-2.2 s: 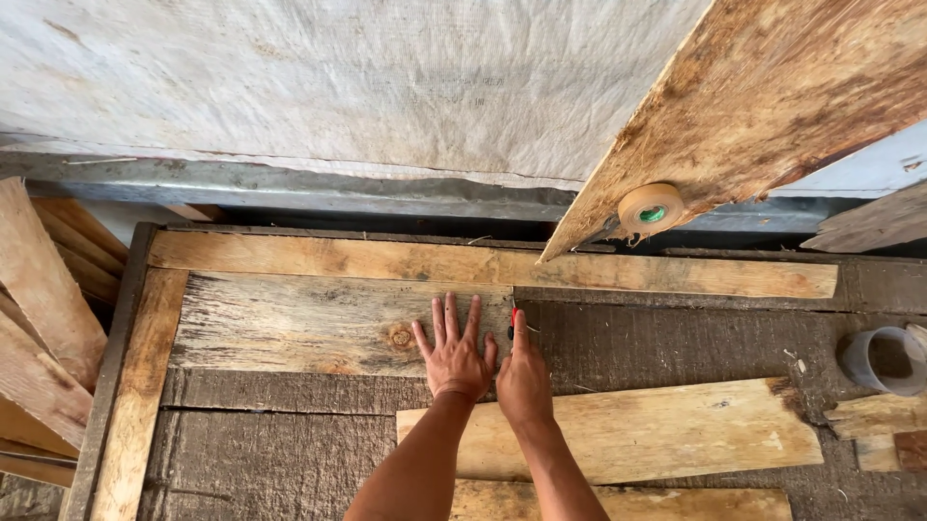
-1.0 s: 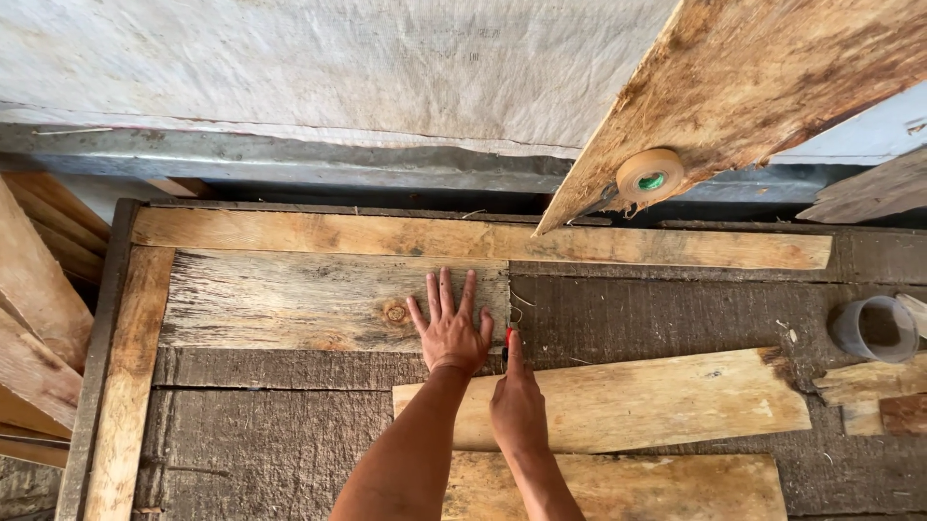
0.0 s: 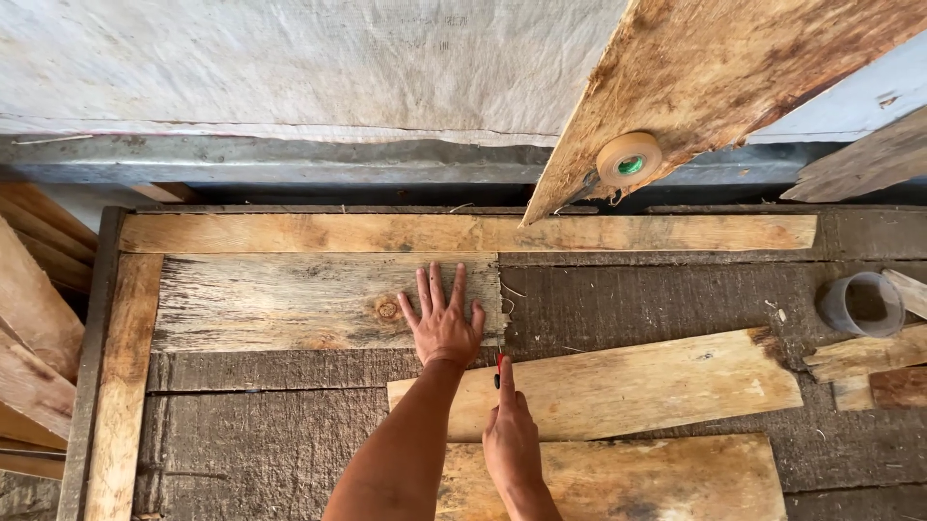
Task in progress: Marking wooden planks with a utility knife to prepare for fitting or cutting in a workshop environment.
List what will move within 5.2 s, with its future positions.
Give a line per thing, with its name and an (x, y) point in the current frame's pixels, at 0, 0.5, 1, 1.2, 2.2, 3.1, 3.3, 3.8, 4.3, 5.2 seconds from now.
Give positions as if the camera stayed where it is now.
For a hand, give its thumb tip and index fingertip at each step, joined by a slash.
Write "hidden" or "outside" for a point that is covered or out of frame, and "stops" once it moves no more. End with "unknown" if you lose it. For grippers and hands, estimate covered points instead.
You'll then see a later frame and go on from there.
red utility knife: (501, 370) (511, 348) (496, 276) (496, 276) (495, 273) (498, 317) (499, 325) (500, 352) (502, 367) (501, 339)
right hand: (498, 407)/(512, 357) (507, 379)/(524, 337) (495, 301)/(507, 263) (493, 300)/(505, 262) (491, 301)/(506, 259) (492, 349)/(509, 303) (494, 357)/(511, 314) (497, 387)/(512, 340) (499, 401)/(516, 355) (500, 369)/(513, 327)

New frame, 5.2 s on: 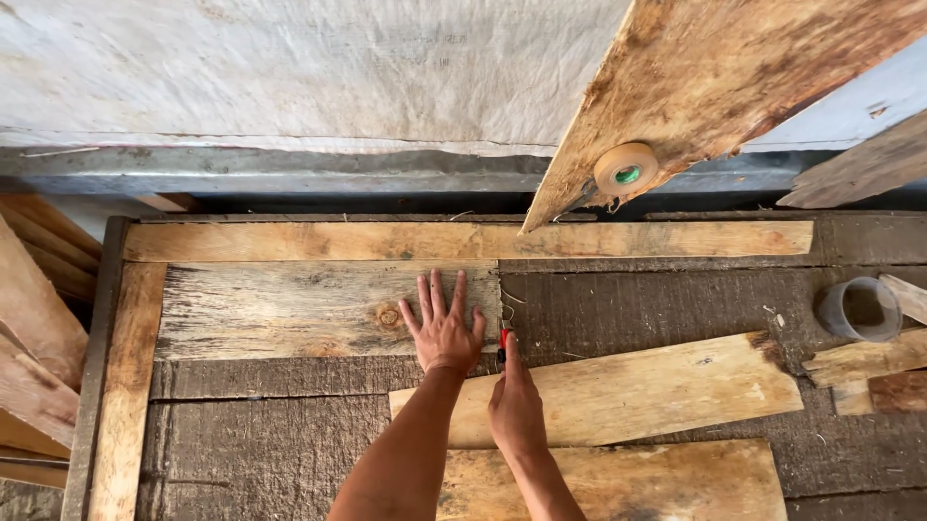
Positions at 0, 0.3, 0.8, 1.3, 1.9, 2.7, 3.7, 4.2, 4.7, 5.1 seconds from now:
red utility knife: (503, 346) (503, 351) (501, 362) (503, 384) (499, 287) (496, 281) (496, 282) (500, 307) (503, 336) (503, 369)
right hand: (501, 376)/(514, 334) (500, 381)/(516, 341) (497, 400)/(514, 352) (503, 417)/(518, 370) (499, 317)/(513, 275) (494, 310)/(510, 270) (493, 311)/(507, 270) (497, 339)/(510, 293) (501, 371)/(513, 323) (504, 403)/(517, 358)

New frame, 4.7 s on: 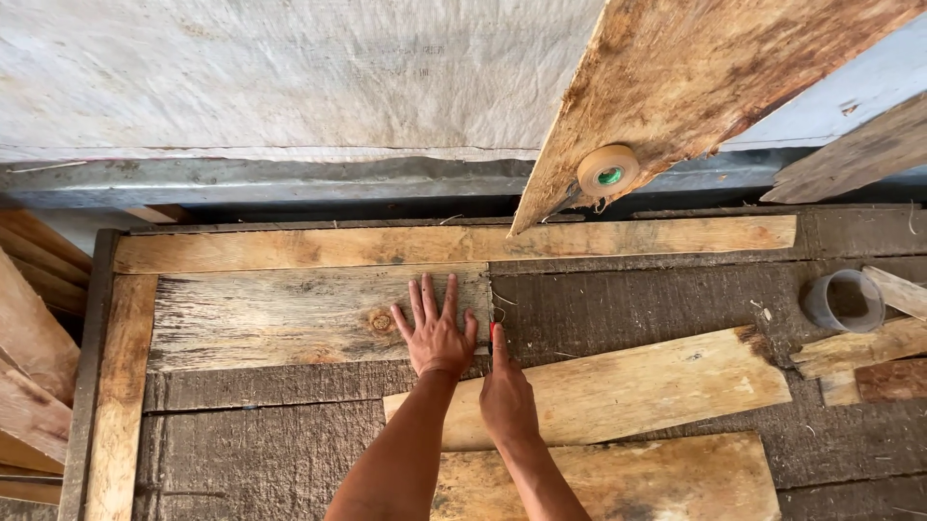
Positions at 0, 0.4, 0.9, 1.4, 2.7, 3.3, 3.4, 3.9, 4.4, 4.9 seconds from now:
red utility knife: (494, 337) (495, 370) (495, 313) (492, 313) (543, 298) stops
right hand: (493, 372)/(503, 324) (497, 404)/(508, 358) (496, 342)/(506, 298) (492, 346)/(505, 301) (543, 311)/(554, 312) (476, 306)/(486, 289) (475, 305)/(487, 289) (484, 281)/(494, 272) (476, 275)/(484, 274) (489, 271)/(497, 275)

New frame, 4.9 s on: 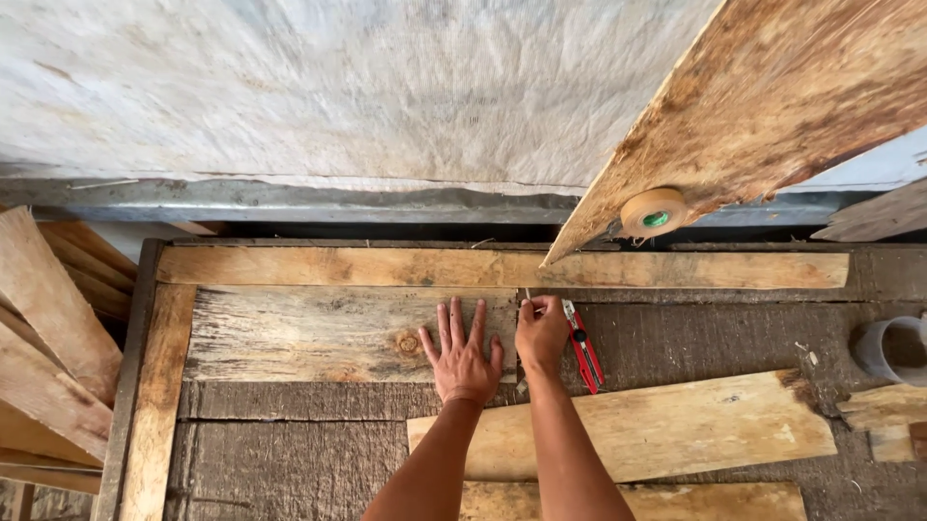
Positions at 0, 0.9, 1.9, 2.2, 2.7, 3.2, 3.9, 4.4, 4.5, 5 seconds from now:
red utility knife: (582, 346) (582, 346) (582, 346) (582, 346) (582, 346) (582, 346) (582, 346) (572, 331) (555, 322) (527, 315)
thin wood sliver: (527, 297) (533, 300) (501, 237) hidden hidden hidden hidden hidden hidden hidden
small wood chips: (521, 385) (521, 385) (521, 385) (521, 385) (531, 374) (527, 330) hidden hidden hidden hidden
right hand: (525, 299)/(532, 304) (512, 303)/(521, 306) (514, 259)/(512, 240) (535, 295)/(533, 279) (518, 380)/(523, 346) (526, 345)/(527, 340) (539, 301)/(538, 284) (566, 342)/(582, 326) (549, 340)/(558, 327) (524, 335)/(537, 309)

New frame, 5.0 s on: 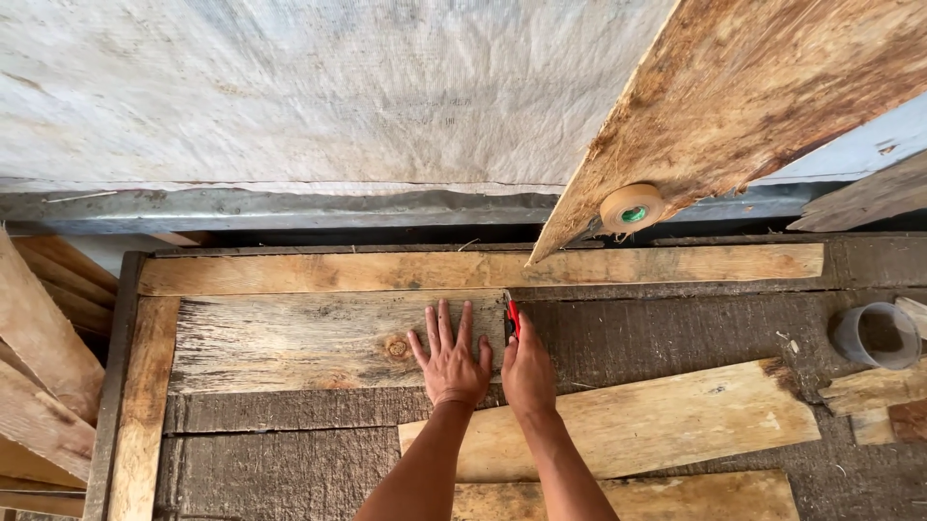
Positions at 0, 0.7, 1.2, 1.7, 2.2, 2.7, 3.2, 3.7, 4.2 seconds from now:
right hand: (512, 339)/(525, 312) (507, 343)/(526, 308) (510, 348)/(524, 316) (510, 348)/(523, 309) (507, 346)/(519, 307) (507, 364)/(519, 318) (511, 348)/(520, 311) stops

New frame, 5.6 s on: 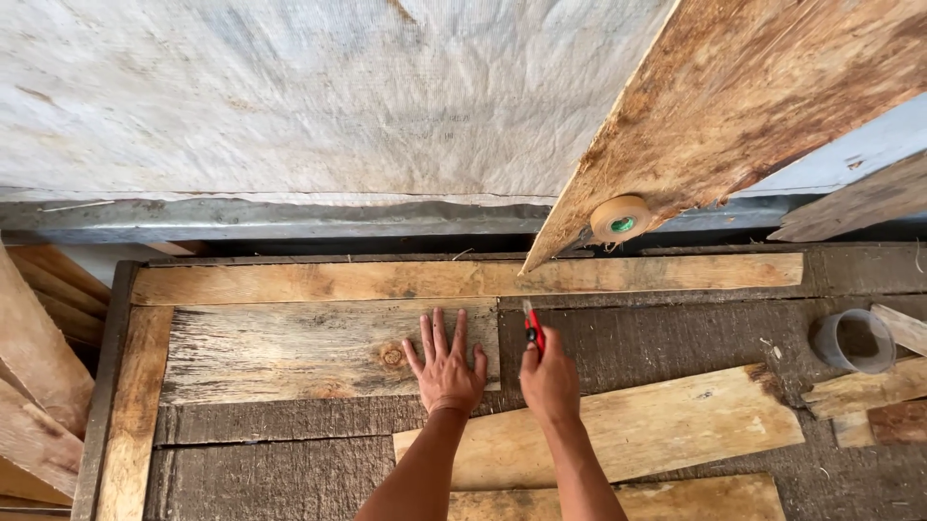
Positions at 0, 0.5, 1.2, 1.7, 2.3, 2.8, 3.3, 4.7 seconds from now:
red utility knife: (533, 331) (551, 329) (553, 348) stops
right hand: (531, 346)/(541, 334) (525, 339)/(530, 325) (490, 315)/(497, 315) (492, 310)/(498, 308) (497, 299)/(503, 296) (506, 300)/(510, 302) (500, 318)/(501, 312) (496, 300)/(500, 298)

